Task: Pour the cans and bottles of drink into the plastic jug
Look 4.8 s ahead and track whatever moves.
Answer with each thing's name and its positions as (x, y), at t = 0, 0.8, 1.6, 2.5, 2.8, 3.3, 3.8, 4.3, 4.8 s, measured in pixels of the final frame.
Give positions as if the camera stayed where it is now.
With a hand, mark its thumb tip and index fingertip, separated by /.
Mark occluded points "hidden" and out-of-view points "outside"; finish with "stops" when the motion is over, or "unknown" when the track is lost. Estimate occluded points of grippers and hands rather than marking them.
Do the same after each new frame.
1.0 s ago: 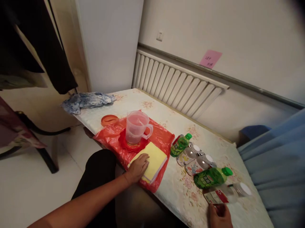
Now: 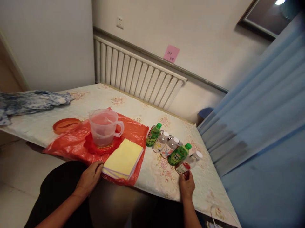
left hand: (103, 165)/(104, 164) (103, 165)/(103, 163) (125, 155)/(126, 142) stops
right hand: (182, 173)/(186, 169) (184, 172)/(188, 169) (149, 164)/(156, 149) (147, 164)/(153, 149) stops

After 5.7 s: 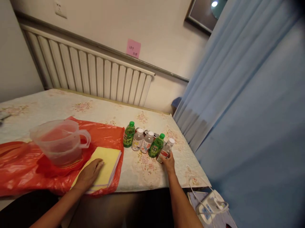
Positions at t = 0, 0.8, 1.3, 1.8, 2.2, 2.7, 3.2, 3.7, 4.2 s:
clear bottle with red label: hidden (137, 175) (119, 173) (109, 170) (96, 169) (95, 165) (98, 136) (93, 126) (88, 121)
white bottle cap: hidden (137, 159) (108, 162) (87, 166) (61, 167) (37, 168) (33, 198) stops
left hand: (103, 162)/(103, 162) (133, 164)/(142, 154) (117, 160)/(111, 157) (90, 168)/(96, 162) (82, 161)/(80, 153) (63, 165)/(65, 157) (50, 192)/(63, 184) stops

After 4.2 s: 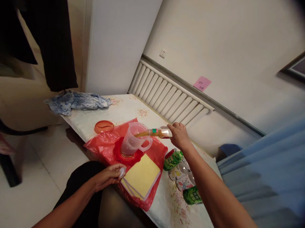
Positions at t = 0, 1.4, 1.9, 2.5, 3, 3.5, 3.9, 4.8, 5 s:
clear bottle with red label: (163, 132) (157, 127) (157, 130) (156, 167) (157, 176) (158, 168) (156, 164) (157, 166) (158, 167)
white bottle cap: (122, 172) (122, 172) (122, 171) (142, 156) (147, 164) (158, 152) (157, 149) (163, 152) (164, 152)
left hand: (123, 173)/(126, 169) (122, 174)/(126, 168) (123, 171)/(126, 169) (144, 160)/(144, 152) (149, 167)/(153, 161) (156, 158)/(158, 147) (159, 154)/(158, 144) (164, 155)/(166, 149) (164, 156)/(166, 148)
right hand: (170, 134)/(167, 126) (167, 128)/(161, 120) (164, 133)/(162, 126) (157, 178)/(159, 162) (155, 185)/(157, 170) (155, 177)/(158, 159) (152, 172)/(155, 158) (154, 173)/(160, 157) (154, 173)/(159, 157)

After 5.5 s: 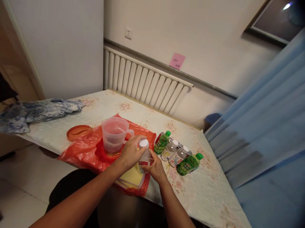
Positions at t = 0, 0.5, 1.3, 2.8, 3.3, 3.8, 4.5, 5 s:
clear bottle with red label: (144, 159) (145, 161) (144, 164) (127, 119) (108, 120) (110, 118) stops
white bottle cap: (144, 143) (145, 146) (145, 148) (129, 110) (108, 110) (111, 110) stops
left hand: (144, 146)/(147, 139) (145, 150)/(148, 142) (146, 151)/(148, 144) (139, 174)/(142, 174) unknown
right hand: (143, 166)/(145, 150) (143, 168)/(145, 151) (142, 172)/(145, 154) (123, 125)/(125, 119) (107, 124)/(107, 118) unknown

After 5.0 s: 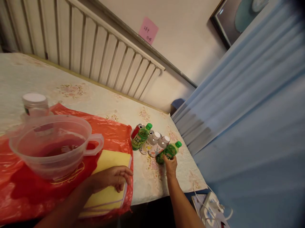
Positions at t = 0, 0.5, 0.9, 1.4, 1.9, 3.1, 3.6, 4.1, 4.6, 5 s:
green tea bottle: (168, 153) (143, 174) (132, 182) (132, 182) (132, 183) (111, 123) (105, 114) (94, 111) (93, 113) (106, 131)
green bottle cap: (179, 144) (142, 152) (117, 161) (115, 164) (113, 165) (110, 168) (111, 168) stops
left hand: (125, 184)/(132, 177) (123, 163)/(128, 155) (121, 161)/(123, 157) (120, 165)/(122, 156) (118, 163)/(114, 164) (116, 169)/(113, 167) (116, 170)/(114, 167) (115, 171)/(116, 166) (115, 171)/(117, 165) (113, 172)/(116, 165)
right hand: (164, 155)/(168, 155) (145, 181)/(142, 168) (136, 189)/(127, 177) (136, 187)/(126, 173) (135, 187)/(127, 176) (124, 123)/(109, 113) (112, 114)/(94, 110) (98, 112)/(79, 112) (98, 114)/(80, 113) (119, 138)/(106, 123)

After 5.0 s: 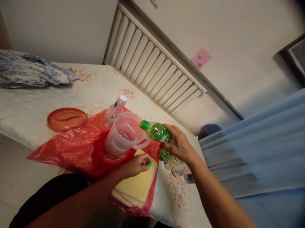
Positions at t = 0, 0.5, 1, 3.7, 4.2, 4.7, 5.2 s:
green tea bottle: (159, 133) (166, 174) (163, 172) (130, 104) stops
green bottle cap: (149, 164) (150, 159) (151, 160) (133, 95) stops
clear bottle with pastel label: (181, 170) (181, 170) (181, 170) (181, 170) (181, 170) (181, 170) (192, 167)
left hand: (148, 169)/(151, 164) (151, 165)/(151, 158) (151, 164)/(152, 158) (148, 180)/(153, 174) (155, 177)/(157, 173) (156, 173)/(158, 170) (156, 172)/(158, 170)
right hand: (167, 143)/(160, 127) (171, 184)/(167, 166) (166, 181)/(162, 166) (129, 117)/(133, 110) (168, 173)/(171, 168) (184, 169)/(187, 170) (182, 168)/(187, 175)

